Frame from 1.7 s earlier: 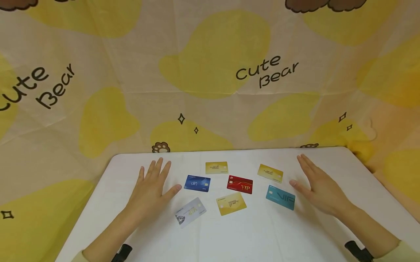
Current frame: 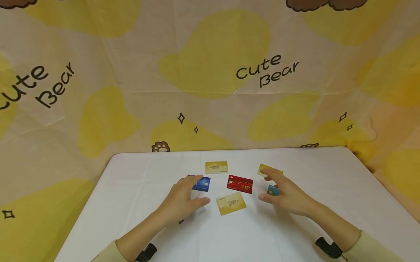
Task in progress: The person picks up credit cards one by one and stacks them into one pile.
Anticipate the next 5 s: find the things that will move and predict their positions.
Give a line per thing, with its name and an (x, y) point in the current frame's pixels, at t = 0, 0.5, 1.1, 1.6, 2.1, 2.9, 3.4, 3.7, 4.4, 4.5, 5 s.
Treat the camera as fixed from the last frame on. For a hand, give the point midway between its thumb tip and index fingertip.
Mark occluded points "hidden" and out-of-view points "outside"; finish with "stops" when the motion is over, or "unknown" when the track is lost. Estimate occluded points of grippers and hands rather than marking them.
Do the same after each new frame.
gold credit card: (231, 204) (231, 204) (231, 204) (231, 204) (231, 203) (231, 203) (230, 204) (231, 204) (234, 206) (235, 207) (237, 217)
left hand: (203, 188) (210, 192) (214, 202) (216, 207) (217, 208) (218, 209) (216, 206) (216, 205) (218, 206) (218, 207) (220, 217)
right hand: (257, 182) (248, 189) (241, 199) (239, 201) (239, 202) (239, 201) (239, 201) (239, 199) (243, 203) (244, 204) (246, 214)

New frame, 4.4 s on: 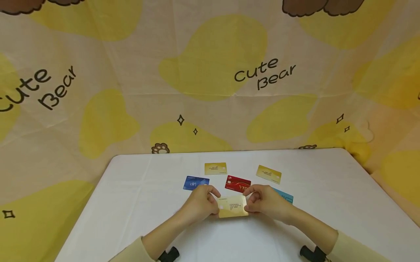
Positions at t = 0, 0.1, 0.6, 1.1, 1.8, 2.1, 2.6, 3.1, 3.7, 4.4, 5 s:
gold credit card: (232, 207) (233, 208) (235, 217) (236, 224) stops
left hand: (216, 206) (216, 208) (219, 217) (220, 225) (221, 226) (221, 226) (221, 227) (220, 221) (215, 199) (219, 184) (222, 180)
right hand: (241, 204) (242, 205) (244, 214) (245, 221) (245, 224) (245, 225) (245, 226) (246, 224) (250, 207) (252, 189) (251, 181)

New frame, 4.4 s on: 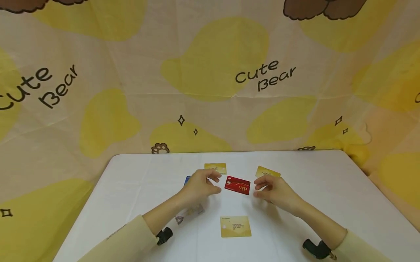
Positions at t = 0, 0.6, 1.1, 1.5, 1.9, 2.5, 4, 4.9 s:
left hand: (219, 185) (222, 180) (224, 180) (225, 182) stops
right hand: (252, 190) (250, 182) (247, 183) (245, 185) (244, 187) (243, 188) (244, 188) (246, 185)

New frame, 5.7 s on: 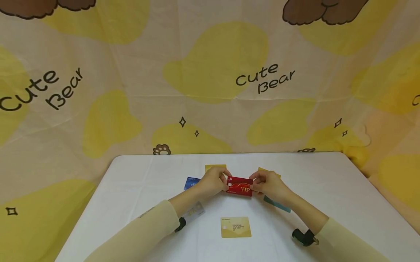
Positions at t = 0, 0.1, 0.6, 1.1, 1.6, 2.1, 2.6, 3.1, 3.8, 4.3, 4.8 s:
red VIP card: (240, 186) (240, 186) (240, 187) (240, 194) (238, 207) (236, 219) (236, 227) stops
left hand: (228, 183) (228, 183) (228, 183) (228, 192) (226, 205) (224, 216) (224, 225) stops
right hand: (247, 184) (247, 184) (249, 184) (248, 190) (246, 202) (244, 214) (243, 221) stops

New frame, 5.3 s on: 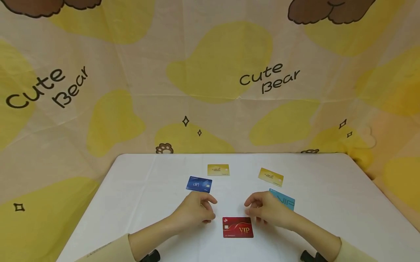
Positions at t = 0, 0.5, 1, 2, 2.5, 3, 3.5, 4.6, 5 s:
silver VIP card: (190, 211) (190, 211) (190, 211) (191, 212) (191, 211) (191, 211) (192, 211) (216, 203) (224, 205)
left hand: (214, 213) (195, 203) (183, 205) (180, 212) (180, 217) (179, 217) (178, 214) (200, 200) (210, 202)
right hand: (243, 211) (232, 198) (217, 197) (198, 204) (197, 208) (197, 208) (198, 203) (223, 196) (233, 199)

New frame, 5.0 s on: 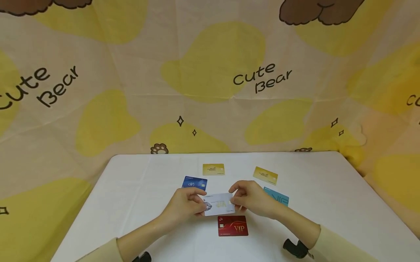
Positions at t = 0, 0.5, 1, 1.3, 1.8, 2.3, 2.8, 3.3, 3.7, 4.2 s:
silver VIP card: (219, 205) (227, 208) (231, 215) (232, 218) (232, 225) stops
left hand: (205, 202) (213, 206) (216, 212) (217, 216) (218, 222) stops
right hand: (228, 198) (235, 202) (239, 210) (240, 214) (240, 221) (240, 221) (240, 223) (240, 224) (240, 223) (240, 220)

